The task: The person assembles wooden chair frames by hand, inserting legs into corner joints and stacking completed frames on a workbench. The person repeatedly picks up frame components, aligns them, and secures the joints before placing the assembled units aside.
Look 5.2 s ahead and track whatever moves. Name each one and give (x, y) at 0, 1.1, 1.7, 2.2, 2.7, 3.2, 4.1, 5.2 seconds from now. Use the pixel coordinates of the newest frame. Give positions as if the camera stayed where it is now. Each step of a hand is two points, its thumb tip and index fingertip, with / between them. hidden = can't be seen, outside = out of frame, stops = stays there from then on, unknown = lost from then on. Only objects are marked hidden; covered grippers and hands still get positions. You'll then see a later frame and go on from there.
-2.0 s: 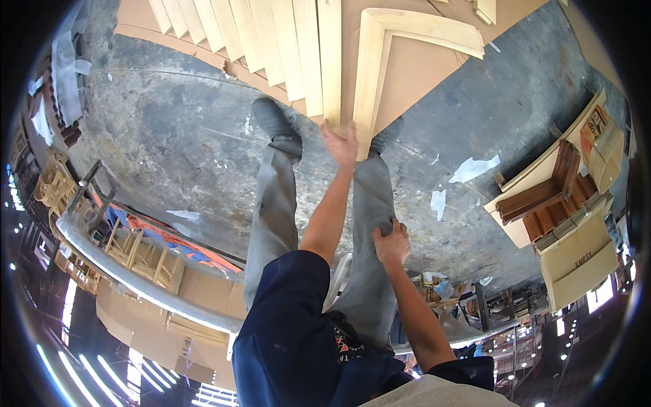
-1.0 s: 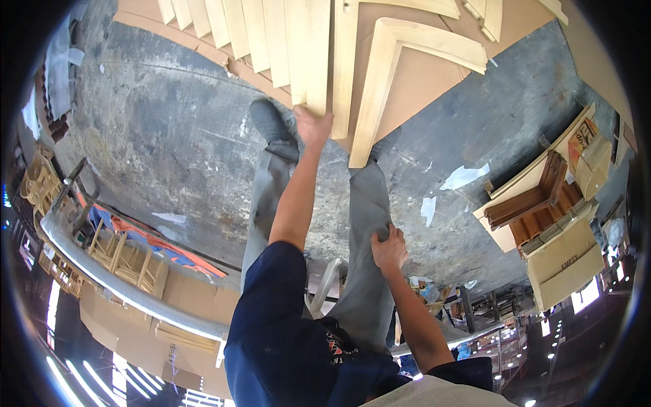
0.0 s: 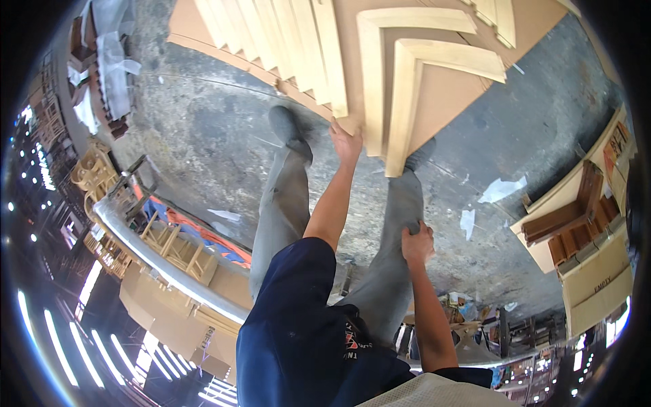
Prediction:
L-shaped light wooden chair part: (240, 25) (240, 25) (240, 25) (240, 25) (240, 25) (240, 25) (240, 25) (228, 16)
L-shaped light wooden chair part: (273, 34) (273, 34) (273, 34) (269, 24) (276, 25) (269, 21) (278, 22) (301, 9)
L-shaped light wooden chair part: (290, 39) (290, 39) (290, 39) (290, 39) (299, 31) (310, 27) stops
L-shaped light wooden chair part: (308, 45) (305, 31) (324, 31) (330, 26) stops
left hand: (359, 127)/(330, 117) (333, 86)/(330, 84) (350, 78)/(333, 68) (305, 79)/(294, 75) (314, 71)/(298, 69) (306, 71)/(286, 69) (315, 78)/(302, 70) (281, 50)/(264, 51)
right hand: (407, 230)/(422, 222) (297, 205)/(312, 199) (303, 204)/(317, 197) (299, 200)/(313, 195) (297, 201)/(311, 195) (299, 201)/(313, 195) (298, 201)/(313, 195) (292, 193)/(306, 189)

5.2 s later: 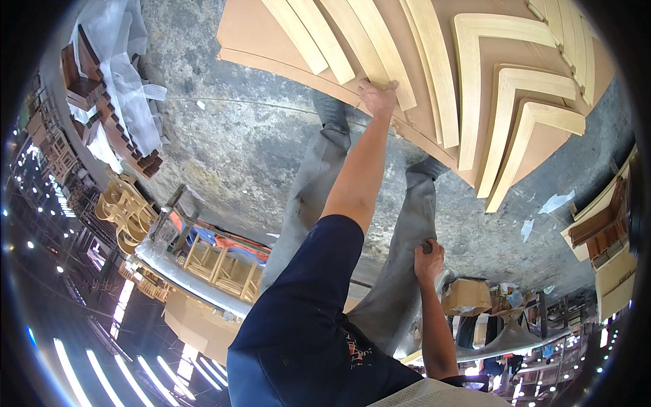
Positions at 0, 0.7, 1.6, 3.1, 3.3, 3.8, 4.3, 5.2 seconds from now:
L-shaped light wooden chair part: (290, 26) (290, 26) (290, 26) (283, 16) (281, 9) (254, 1) (264, 3) outside
L-shaped light wooden chair part: (320, 33) (320, 33) (320, 33) (320, 33) (320, 33) (320, 33) (320, 33) outside
L-shaped light wooden chair part: (356, 39) (357, 38) (352, 24) (362, 12) stops
left hand: (393, 85)/(368, 81) (386, 98)/(362, 87) (383, 73)/(373, 72) (322, 44)/(291, 36) (320, 40)/(287, 32) (292, 23)/(266, 29) (310, 29)/(281, 31) (332, 15)/(301, 17)
right hand: (421, 248)/(430, 241) (417, 250)/(428, 242) (418, 250)/(427, 242) (414, 245)/(426, 237) (413, 244)/(425, 237) (405, 240)/(417, 234) (388, 243)/(399, 235) (332, 73)/(353, 57)

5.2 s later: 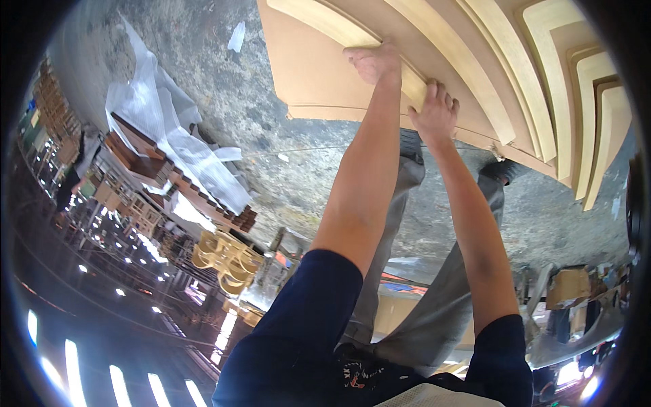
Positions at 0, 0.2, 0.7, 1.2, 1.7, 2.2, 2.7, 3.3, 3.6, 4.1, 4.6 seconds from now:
L-shaped light wooden chair part: (341, 31) (335, 32) (379, 36) (442, 36) (442, 36) (442, 36) (442, 36) (442, 36) (442, 36) (442, 36) (426, 44)
L-shaped light wooden chair part: (356, 28) (355, 26) (398, 26) (451, 32) (451, 32) (451, 32) (451, 32) (451, 32) (451, 32) (451, 32) (441, 38)
L-shaped light wooden chair part: (514, 56) (514, 56) (514, 56) (514, 56) (504, 70) (545, 90) (553, 101) stops
L-shaped light wooden chair part: (500, 63) (500, 63) (500, 71) (498, 79) (497, 86) (553, 87) (563, 91) hidden hidden hidden hidden
L-shaped light wooden chair part: (588, 92) (588, 92) (588, 92) (588, 92) (588, 92) (588, 92) (579, 111) (582, 120) (596, 129) stops
left hand: (390, 40)/(357, 51) (373, 36)/(348, 43) (400, 37)/(392, 32) (447, 57)/(401, 43) (502, 27)/(475, 24) (561, 69)/(525, 56) (560, 106)/(545, 94) (598, 75)/(577, 51) unknown
right hand: (417, 107)/(434, 84) (411, 105)/(423, 87) (464, 139)/(479, 120) (502, 119)/(528, 97) (520, 128)/(535, 118) (546, 164)/(564, 152) (569, 135)/(589, 129) (585, 169)/(601, 163) (594, 165)/(609, 161) (531, 178)/(542, 144) (484, 115)/(479, 101)

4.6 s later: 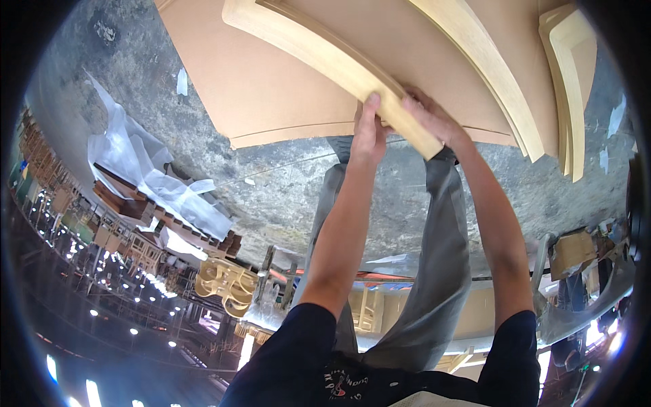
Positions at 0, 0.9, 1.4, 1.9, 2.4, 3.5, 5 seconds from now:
L-shaped light wooden chair part: (310, 51) outside outside outside (308, 371) (283, 329) (280, 328)
L-shaped light wooden chair part: (325, 39) outside outside outside (311, 375) (281, 334) (279, 337)
L-shaped light wooden chair part: hidden (269, 400) outside outside (314, 371) hidden hidden
L-shaped light wooden chair part: hidden outside outside outside (316, 373) hidden hidden
left hand: (376, 90)/(380, 83) outside/(274, 368) outside outside (329, 379)/(333, 369) (295, 347)/(297, 337) (284, 336)/(287, 338)
right hand: (400, 101)/(405, 86) (303, 405)/(363, 389) outside outside (299, 377)/(303, 369) (274, 332)/(275, 322) (262, 330)/(257, 330)

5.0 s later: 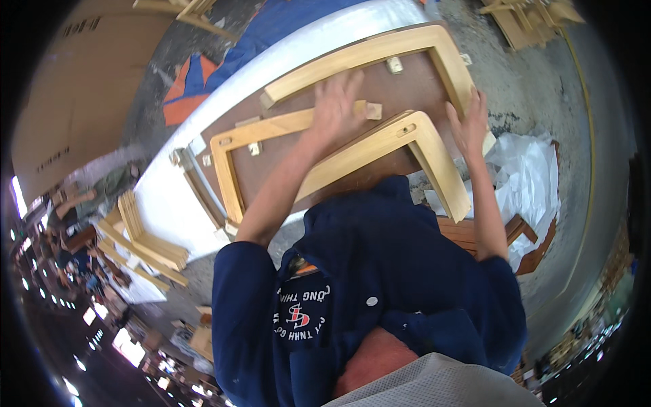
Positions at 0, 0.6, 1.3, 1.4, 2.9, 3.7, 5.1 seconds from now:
L-shaped light wooden chair part: (381, 140) (351, 118) (131, 167) (141, 158) (241, 120) (251, 127) (240, 129)
left hand: (366, 113)/(356, 78) (363, 135)/(343, 116) (235, 210)/(240, 186) (255, 230)/(262, 201) (243, 166)/(215, 167) (225, 169)/(205, 168) (337, 67)/(322, 50)
right hand: (450, 105)/(474, 89) (427, 115)/(453, 86) (252, 170)/(237, 141) (255, 165)/(241, 137) (321, 109)/(309, 85) (306, 128)/(300, 97) (449, 92)/(476, 80)

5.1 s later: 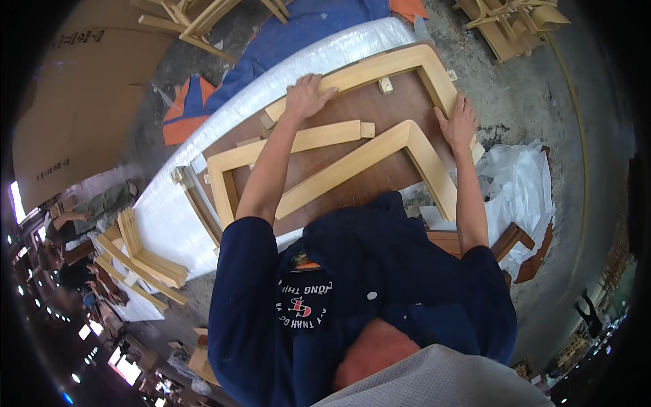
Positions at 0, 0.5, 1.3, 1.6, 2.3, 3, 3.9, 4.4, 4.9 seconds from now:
L-shaped light wooden chair part: (381, 66) (379, 69) (365, 55) (400, 76) (262, 183) (297, 175) (428, 165) (434, 153) (364, 142)
L-shaped light wooden chair part: (254, 153) (254, 153) (254, 153) (254, 153) (254, 153) (254, 153) (251, 151) (195, 168) (214, 255)
wooden gauge stick with taped ends: (200, 209) (200, 209) (200, 209) (200, 209) (191, 194) (264, 210) (391, 170) (400, 157) (330, 154)
left hand: (332, 91)/(318, 76) (342, 95)/(321, 82) (330, 89)/(322, 73) (305, 164)/(287, 141) (210, 228)/(204, 225) (283, 258)/(254, 229) (249, 142)/(246, 162) (186, 167)/(177, 177) (159, 259)/(151, 206)
right hand: (437, 108)/(461, 95) (439, 104)/(463, 92) (396, 40)/(384, 48) (414, 51)/(404, 50) (235, 222)/(210, 184) (269, 198)/(242, 146) (427, 138)/(427, 95) (443, 120)/(428, 82) (330, 112)/(292, 78)

